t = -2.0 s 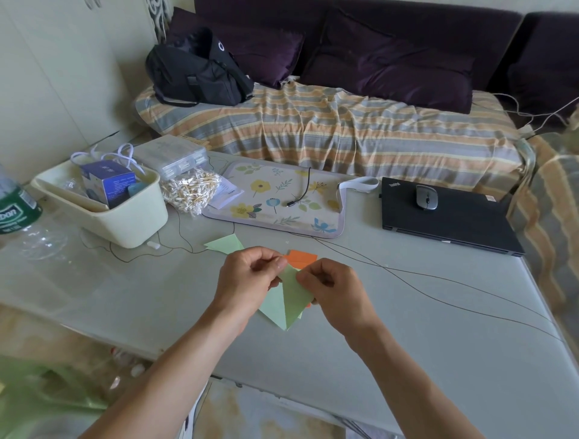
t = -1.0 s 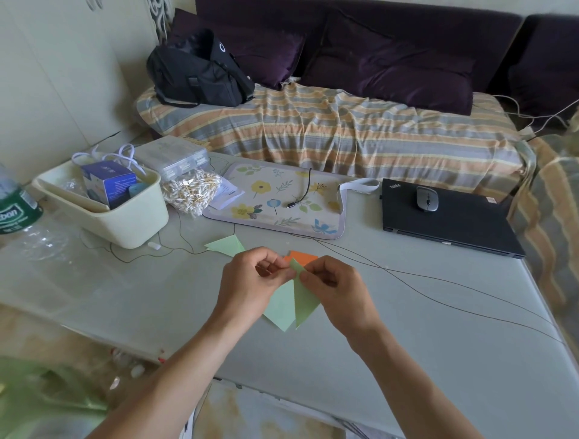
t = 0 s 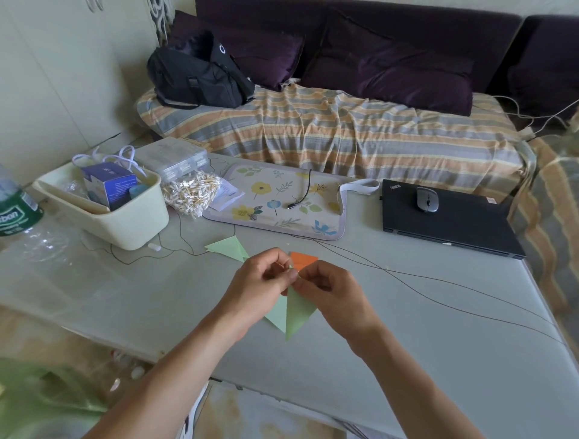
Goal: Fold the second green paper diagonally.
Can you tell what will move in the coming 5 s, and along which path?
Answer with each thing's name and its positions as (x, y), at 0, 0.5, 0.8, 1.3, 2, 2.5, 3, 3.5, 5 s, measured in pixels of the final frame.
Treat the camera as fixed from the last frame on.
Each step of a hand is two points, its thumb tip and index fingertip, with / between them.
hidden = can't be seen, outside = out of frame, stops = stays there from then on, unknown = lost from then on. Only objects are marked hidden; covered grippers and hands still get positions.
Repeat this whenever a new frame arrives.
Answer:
green paper folded into a triangle: (298, 308) (300, 290) (293, 291) (296, 302) (297, 309) (300, 309) (303, 308) (299, 305) (313, 296)
left hand: (296, 272)/(292, 277) (295, 288)/(294, 270) (283, 286)/(288, 261) (284, 293)/(298, 278) (291, 279)/(294, 276) (283, 275)/(291, 279) (284, 272)/(292, 278) (284, 282)/(290, 276) (291, 285)/(293, 289)
right hand: (295, 277)/(297, 286) (309, 276)/(307, 276) (313, 281)/(302, 274) (298, 267)/(299, 280) (307, 282)/(303, 280) (302, 284)/(299, 287) (303, 284)/(303, 289) (302, 276)/(303, 291) (303, 284)/(302, 288)

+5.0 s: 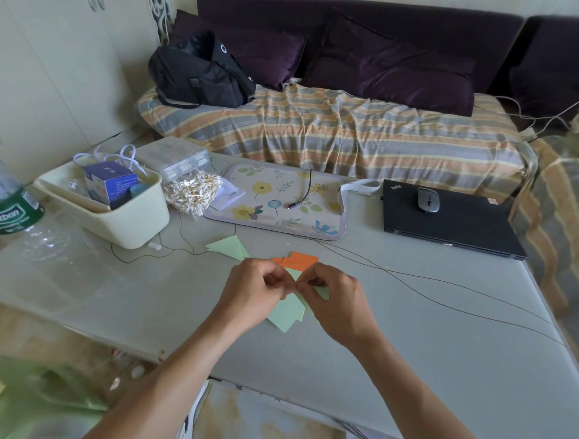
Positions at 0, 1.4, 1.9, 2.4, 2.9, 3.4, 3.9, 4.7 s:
green paper folded into a triangle: (313, 296) (305, 301) (305, 301) (303, 300) (283, 297) (284, 305) (286, 301) (289, 302)
left hand: (291, 285)/(293, 289) (295, 283)/(298, 287) (293, 282)/(296, 287) (290, 281)/(293, 285) (289, 272)/(289, 275) (296, 286)/(297, 290) (294, 286)/(290, 285) (293, 285)/(295, 286)

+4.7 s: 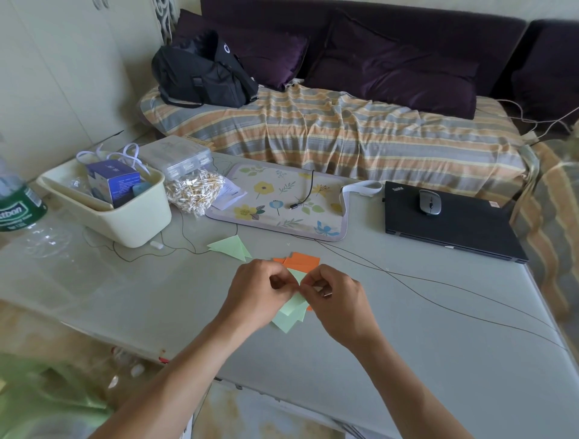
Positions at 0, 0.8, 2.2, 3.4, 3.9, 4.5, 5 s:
green paper folded into a triangle: (291, 302) (297, 300) (299, 298) (283, 299) (250, 297) (236, 254) (236, 254)
left hand: (295, 286)/(297, 287) (295, 285)/(295, 286) (295, 281)/(285, 284) (281, 287)/(285, 286) (222, 283)/(230, 276) (233, 286)/(235, 276) (243, 295)/(249, 285)
right hand: (307, 287)/(307, 290) (311, 281)/(310, 289) (310, 281)/(309, 288) (309, 288)/(306, 292) (290, 296)/(281, 298) (278, 273)/(272, 268) (272, 312)/(301, 281)

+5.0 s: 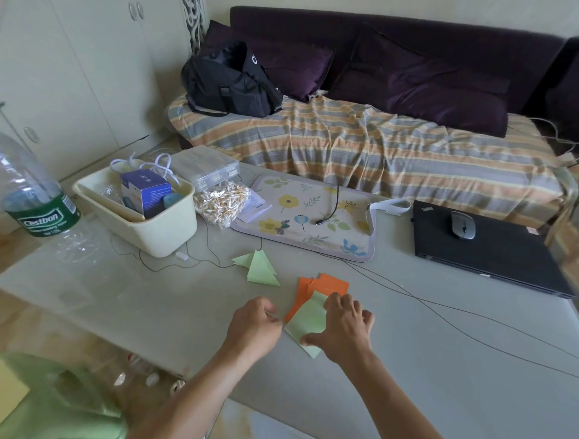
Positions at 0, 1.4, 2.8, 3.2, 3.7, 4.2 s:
light green paper sheet: (308, 323) (345, 322) (337, 337) (337, 335) (338, 331) (338, 329)
left hand: (270, 316)/(275, 306) (322, 309)/(329, 319) (344, 320)/(350, 301) (342, 313)/(354, 301) (342, 304)/(355, 307) (343, 306)/(355, 303)
right hand: (298, 335)/(328, 304) (369, 314)/(371, 311) (352, 313)/(349, 317) (355, 311)/(351, 316) stops

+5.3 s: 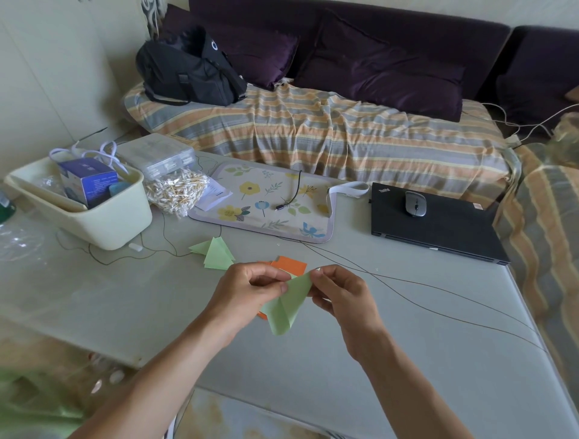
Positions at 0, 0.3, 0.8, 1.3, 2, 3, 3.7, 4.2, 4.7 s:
light green paper sheet: (287, 304) (286, 309) (286, 308) (288, 308) (290, 304) (290, 286) (281, 286) (291, 318) (292, 324)
left hand: (286, 284)/(291, 278) (292, 283)/(293, 283) (293, 278)/(297, 277) (288, 282)/(290, 286) (287, 276)/(289, 279) (280, 272)/(281, 275) (272, 272)/(279, 275) (289, 279)/(290, 283) (294, 279)/(292, 283)
right hand: (314, 273)/(309, 281) (311, 277)/(305, 284) (314, 274)/(308, 283) (304, 278)/(300, 285) (298, 284)/(299, 292) (298, 285)/(294, 292) (296, 297)/(295, 303) (294, 293)/(295, 302) (290, 284)/(291, 297)

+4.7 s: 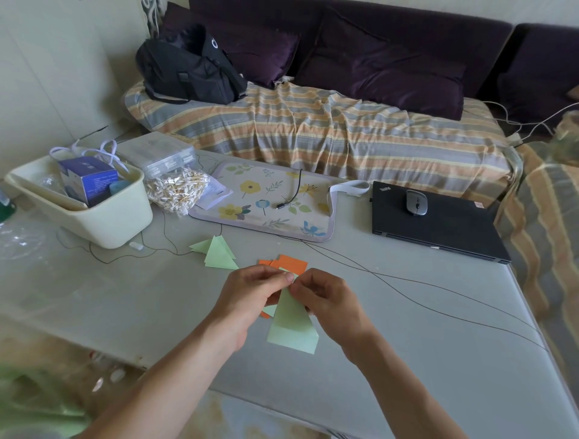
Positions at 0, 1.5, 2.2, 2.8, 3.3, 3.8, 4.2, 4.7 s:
light green paper sheet: (293, 323) (285, 295) (310, 284) (297, 289) (295, 280) (293, 280) (294, 287) (298, 280)
left hand: (295, 277)/(293, 282) (270, 268)/(273, 277) (288, 304)/(288, 307) (279, 276)/(279, 277) (281, 278)/(278, 278) (272, 268)/(273, 271) (273, 271)/(277, 272) (281, 275)/(282, 274)
right hand: (291, 283)/(292, 296) (302, 287)/(302, 296) (307, 282)/(309, 289) (305, 286)/(307, 291) (307, 284)/(307, 284) (307, 284)/(305, 276) (311, 283)/(304, 277) (305, 283)/(302, 277)

